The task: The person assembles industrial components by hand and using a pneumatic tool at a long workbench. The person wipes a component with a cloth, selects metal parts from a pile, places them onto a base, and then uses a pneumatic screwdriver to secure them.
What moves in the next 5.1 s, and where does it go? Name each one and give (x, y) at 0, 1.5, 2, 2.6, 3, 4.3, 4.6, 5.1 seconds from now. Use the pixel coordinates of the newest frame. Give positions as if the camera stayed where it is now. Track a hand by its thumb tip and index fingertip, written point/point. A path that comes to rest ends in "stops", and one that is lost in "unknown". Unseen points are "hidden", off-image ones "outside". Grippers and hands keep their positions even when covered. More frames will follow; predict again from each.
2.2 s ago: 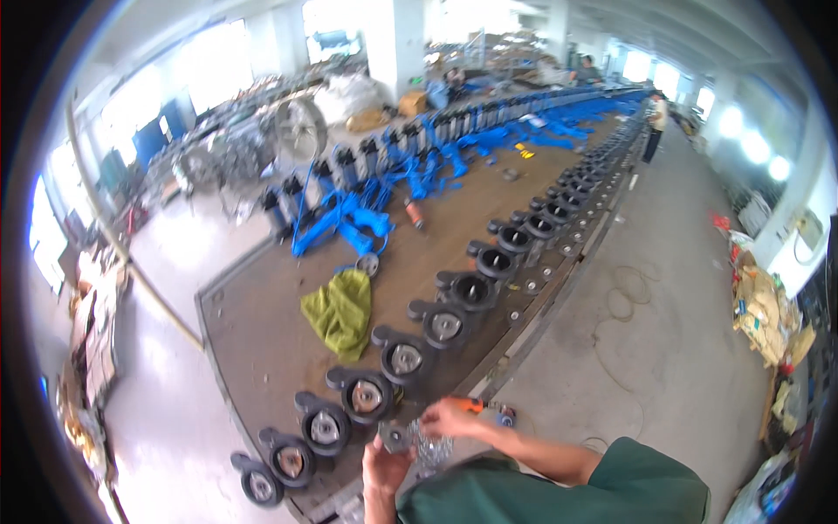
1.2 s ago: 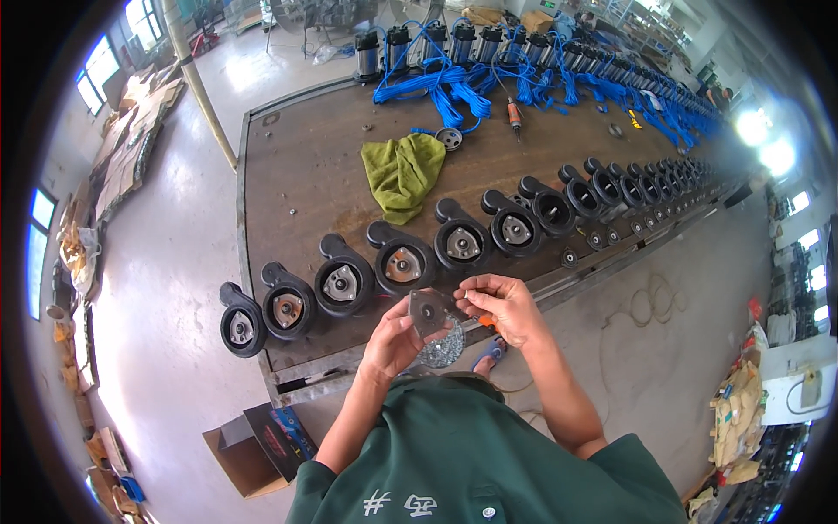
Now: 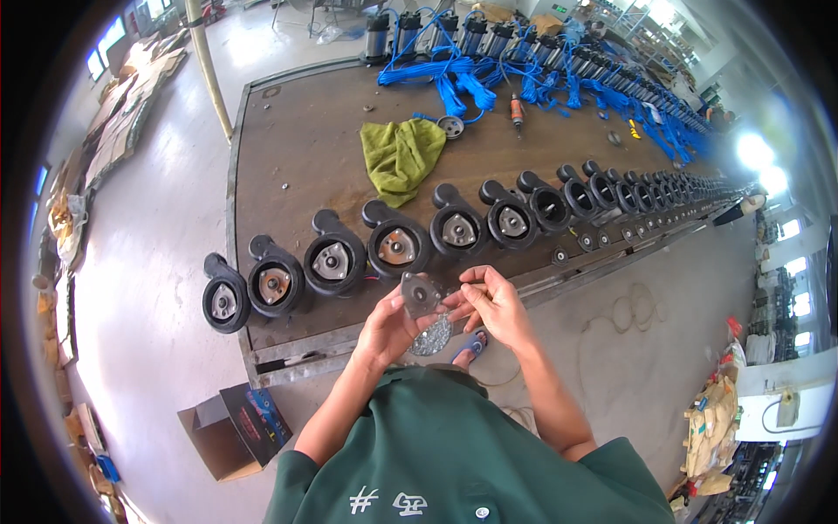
triangular metal cover plate: (420, 295) (543, 226) (548, 208) stops
triangular metal cover plate: hidden hidden hidden hidden hidden (386, 319) (392, 317) (405, 323)
left hand: (396, 297)/(424, 278) (454, 295)/(466, 300) (531, 291)/(526, 286) (544, 264)/(547, 256) (547, 264)/(549, 258) (371, 319)/(383, 307) (375, 317)/(396, 305) (382, 321)/(409, 307)
right hand: (467, 285)/(461, 288) (532, 246)/(548, 215) (543, 222)/(554, 202) (577, 227)/(586, 216) (565, 324)/(565, 324) (436, 321)/(434, 319) (440, 316)/(438, 314) (427, 320)/(425, 311)

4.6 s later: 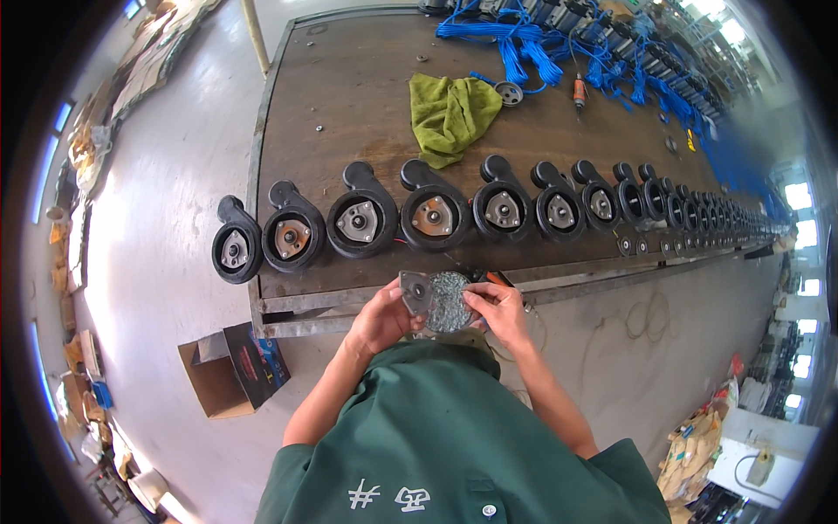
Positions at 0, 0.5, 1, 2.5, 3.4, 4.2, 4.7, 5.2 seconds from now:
triangular metal cover plate: (416, 291) (433, 306) (412, 299) (399, 297) (417, 331) (404, 311) (408, 307) (551, 301)
left hand: (397, 289)/(422, 277) (406, 298)/(436, 284) (390, 292)/(421, 274) (381, 291)/(413, 271) (407, 304)/(441, 304) (389, 296)/(427, 278) (394, 296)/(428, 274) (498, 280)/(523, 280)
right hand: (467, 297)/(464, 293) (454, 303)/(454, 293) (446, 296)/(444, 287) (451, 292)/(455, 290) (422, 292)/(428, 292) (425, 323)/(424, 311) (429, 334)/(423, 315) (526, 319)/(542, 269)

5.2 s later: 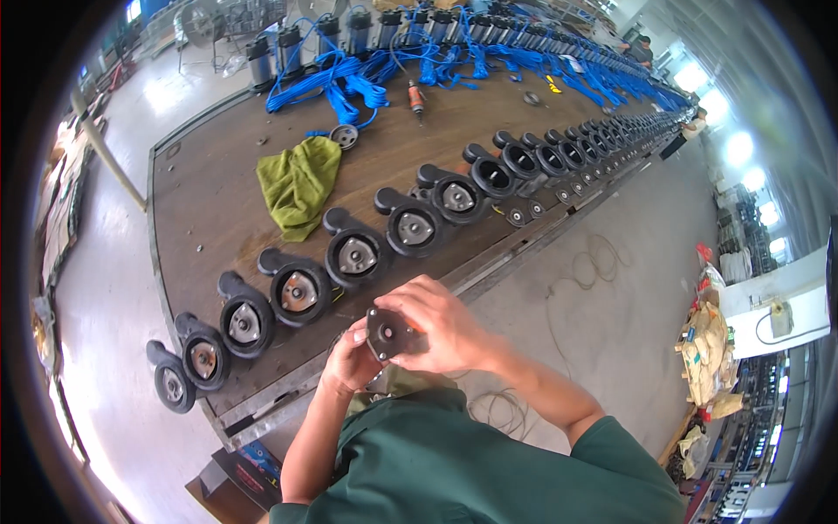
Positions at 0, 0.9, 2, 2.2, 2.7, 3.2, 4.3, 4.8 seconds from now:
triangular metal cover plate: (389, 333) (496, 173) (442, 198) (442, 198) (442, 198) hidden hidden hidden
orange pneumatic screwdriver with air hose: (392, 336) (406, 335) (452, 366) (312, 449) (210, 419) (176, 377) (168, 330) (161, 322)
left hand: (361, 327)/(394, 313) (414, 338)/(414, 328) (398, 395)/(387, 374) (207, 418)/(199, 414) (187, 390)/(171, 370) (190, 394)/(173, 368) (195, 394)/(186, 386) (197, 393)/(187, 388)
right hand: (400, 351)/(385, 301) (487, 192)/(490, 176) (404, 362)/(399, 323) (259, 432)/(242, 394) (173, 430)/(171, 412) (147, 392)/(135, 374) (149, 355)/(142, 343) (145, 349)/(138, 336)

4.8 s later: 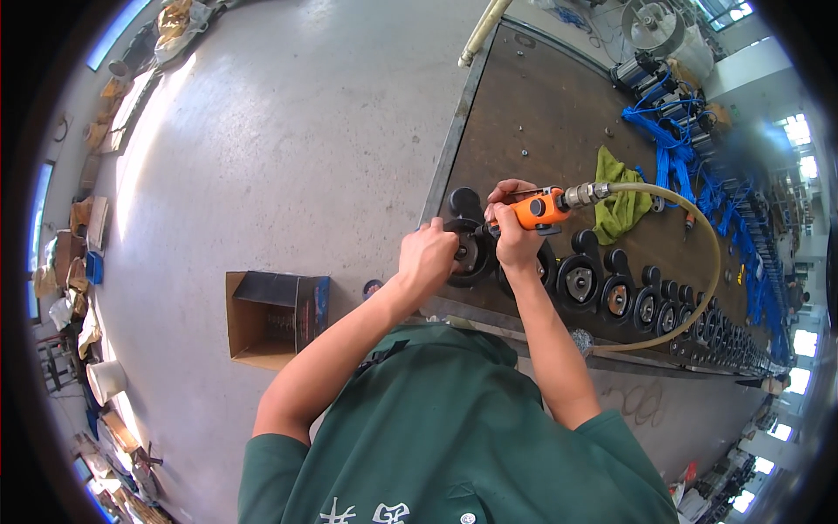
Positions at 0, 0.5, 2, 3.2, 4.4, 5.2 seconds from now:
orange pneumatic screwdriver with air hose: (541, 210) (525, 212) (540, 250) (526, 261) (504, 226) (490, 228)
left hand: (454, 268)/(445, 253) (453, 266)/(449, 249) (453, 261)/(447, 251) (450, 255)/(440, 224) (449, 255)/(437, 244) (450, 255)/(440, 246)
right hand: (496, 204)/(503, 187) (483, 207)/(488, 193) (498, 245)/(501, 226) (486, 256)/(489, 238) (462, 227)/(462, 206) (450, 230)/(451, 216)

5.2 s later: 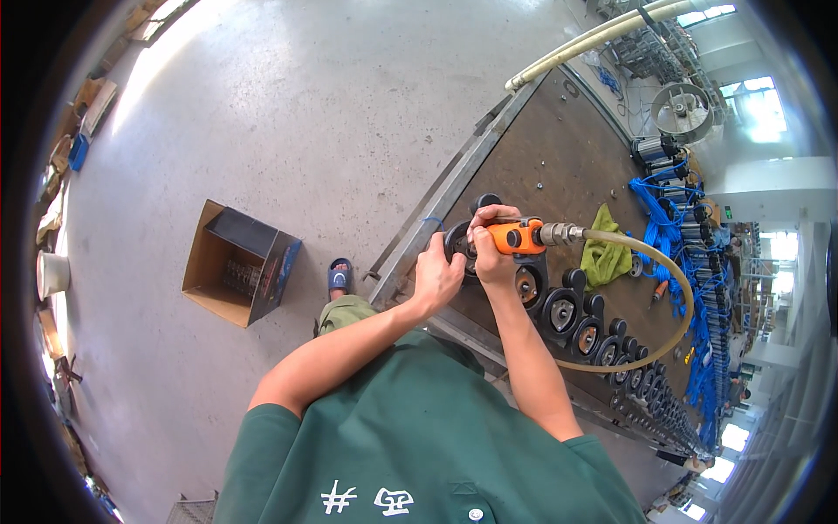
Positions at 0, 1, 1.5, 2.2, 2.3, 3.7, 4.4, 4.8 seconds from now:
orange pneumatic screwdriver with air hose: (516, 237) (546, 234) (554, 238) (546, 233) (546, 234) (540, 287) (626, 378) (612, 363)
left hand: (458, 252)/(449, 241) (457, 251)/(447, 237) (455, 252)/(446, 236) (455, 253)/(446, 237) (455, 253)/(447, 237) (456, 253)/(445, 233) (500, 281)/(507, 271) (499, 269)/(526, 274)
right hand: (478, 227)/(484, 215) (506, 220)/(515, 200) (523, 224)/(531, 209) (511, 221)/(520, 210) (511, 221)/(521, 210) (510, 266)/(525, 247) (610, 354)/(627, 342) (594, 339)/(609, 326)

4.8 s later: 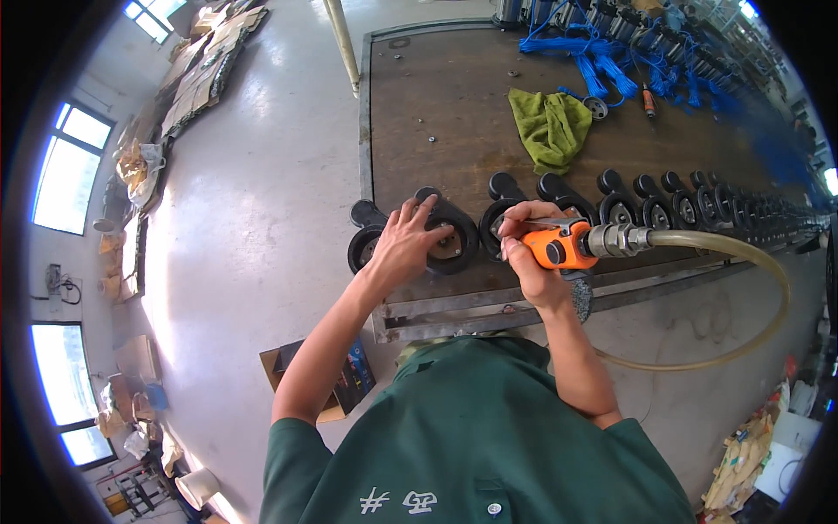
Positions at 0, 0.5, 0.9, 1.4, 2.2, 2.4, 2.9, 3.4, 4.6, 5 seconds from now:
orange pneumatic screwdriver with air hose: (559, 246) (520, 217) (493, 199) (485, 179) (472, 178) (459, 181) (475, 177) (479, 174) (471, 174) (469, 177)
left hand: (419, 247)/(448, 228) (443, 259)/(439, 229) (448, 260)/(436, 235) (448, 259)/(433, 245) stops
right hand: (508, 242)/(511, 214) (470, 222)/(472, 198) (451, 211)/(451, 192) (447, 193)/(446, 177) (436, 196)/(434, 183) (429, 198)/(423, 181) (439, 194)/(436, 176) (444, 189)/(439, 172) (438, 192)/(433, 176) (436, 195)/(433, 182)

